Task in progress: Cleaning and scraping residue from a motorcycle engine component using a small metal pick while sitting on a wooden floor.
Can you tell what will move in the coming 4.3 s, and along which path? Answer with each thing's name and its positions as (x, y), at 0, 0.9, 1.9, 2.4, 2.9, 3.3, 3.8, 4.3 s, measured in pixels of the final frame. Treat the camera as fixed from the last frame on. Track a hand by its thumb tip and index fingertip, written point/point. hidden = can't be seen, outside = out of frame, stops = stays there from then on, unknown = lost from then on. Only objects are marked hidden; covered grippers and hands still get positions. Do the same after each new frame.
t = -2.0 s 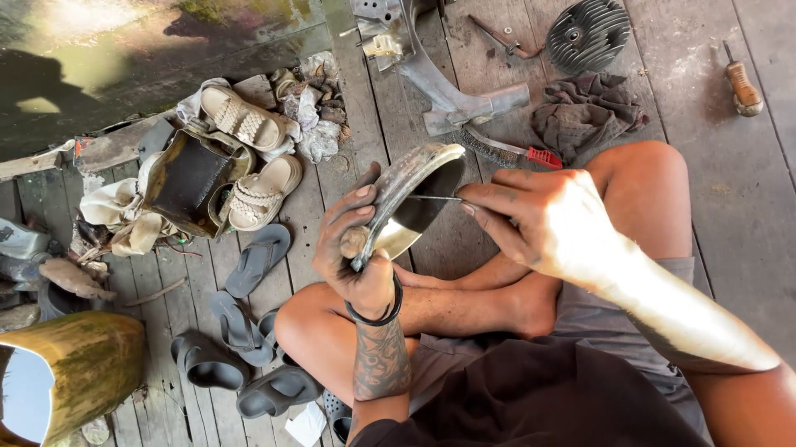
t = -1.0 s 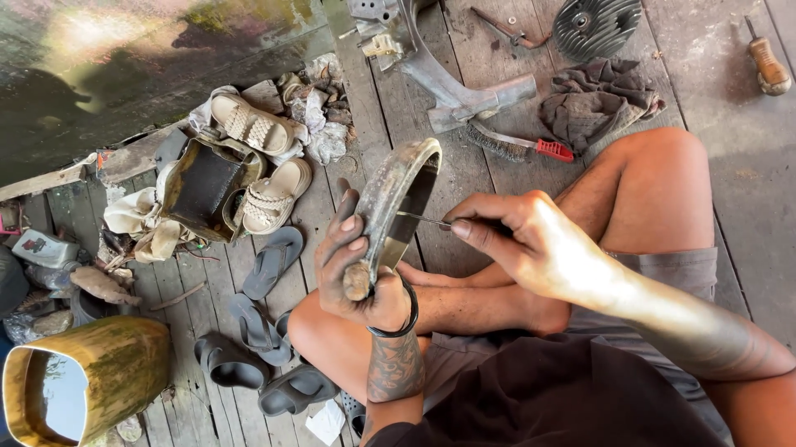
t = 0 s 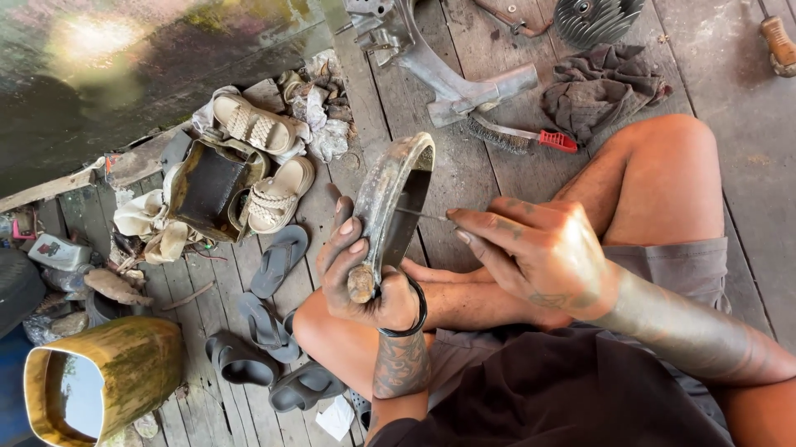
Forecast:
thin metal pick with black handle: (444, 219) (441, 218) (436, 212) (437, 214) (445, 214) (453, 216) (445, 219) (463, 216)
left hand: (385, 259)/(368, 246) (374, 260)/(369, 238) (382, 267)/(361, 241) (379, 276)/(350, 255) (380, 274)/(338, 246) (389, 270)/(353, 237) (392, 262)/(359, 232) (394, 271)/(358, 239)
right hand: (471, 228)/(452, 222) (467, 226)/(451, 209) (461, 221)/(447, 203) (462, 220)/(451, 210) (455, 214)/(447, 221) (466, 219)/(455, 218) (457, 223)/(444, 222) (475, 217)/(464, 224)

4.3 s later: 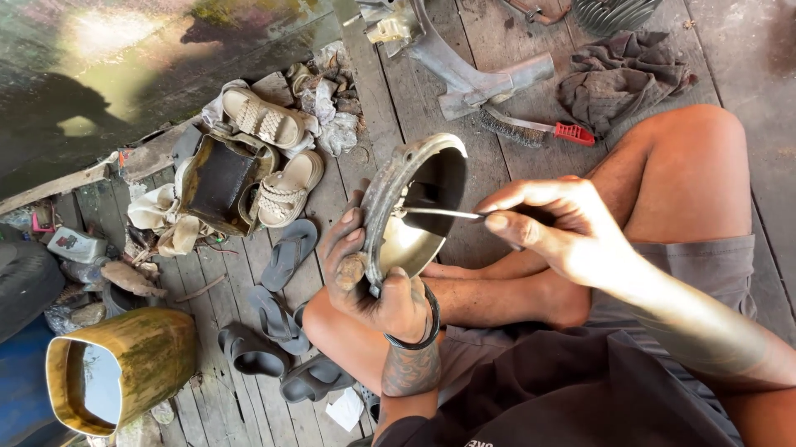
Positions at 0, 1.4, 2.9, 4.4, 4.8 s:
thin metal pick with black handle: (475, 216) (461, 219) (454, 219) (449, 217) (449, 198)
left hand: (403, 271)/(366, 239) (399, 286)/(374, 262) (397, 279)/(375, 261) (393, 278)/(373, 254) (390, 274)/(362, 254)
right hand: (488, 216)/(476, 224) (497, 226)/(478, 213) (489, 230)/(466, 207) (480, 226)/(460, 205) (481, 205)/(462, 191)

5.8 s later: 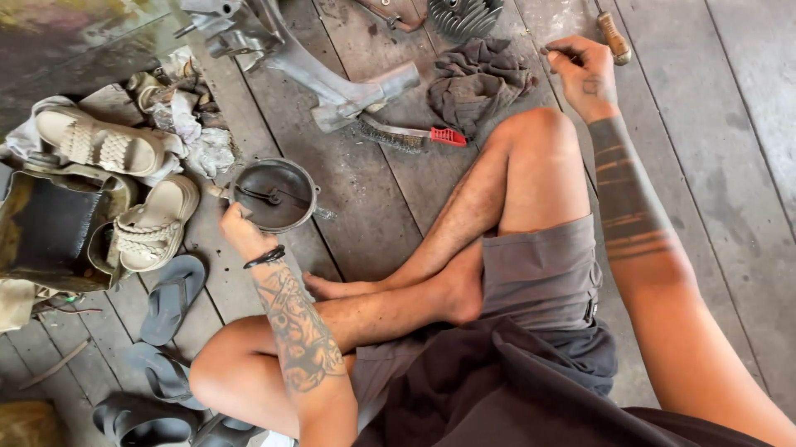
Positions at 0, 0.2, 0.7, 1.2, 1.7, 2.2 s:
round metal engine cover: (274, 196) (288, 194) (275, 210) (296, 189) stops
thin metal pick with black handle: (555, 52) (528, 75) (527, 84) (536, 83) (512, 90) (518, 92)
dark gray rag: (479, 84) (479, 84) (479, 84) (479, 84) (492, 65) (480, 79)
left hand: (249, 211)/(234, 225) (261, 207)/(253, 214) (263, 213)/(243, 213) (452, 107)/(457, 78) (487, 78)/(487, 78) (486, 95)/(486, 93)
right hand: (550, 56)/(544, 53) (533, 78)/(530, 69) (532, 91)/(530, 82) (541, 91)/(538, 79) (521, 93)/(514, 86) (522, 92)/(520, 92)

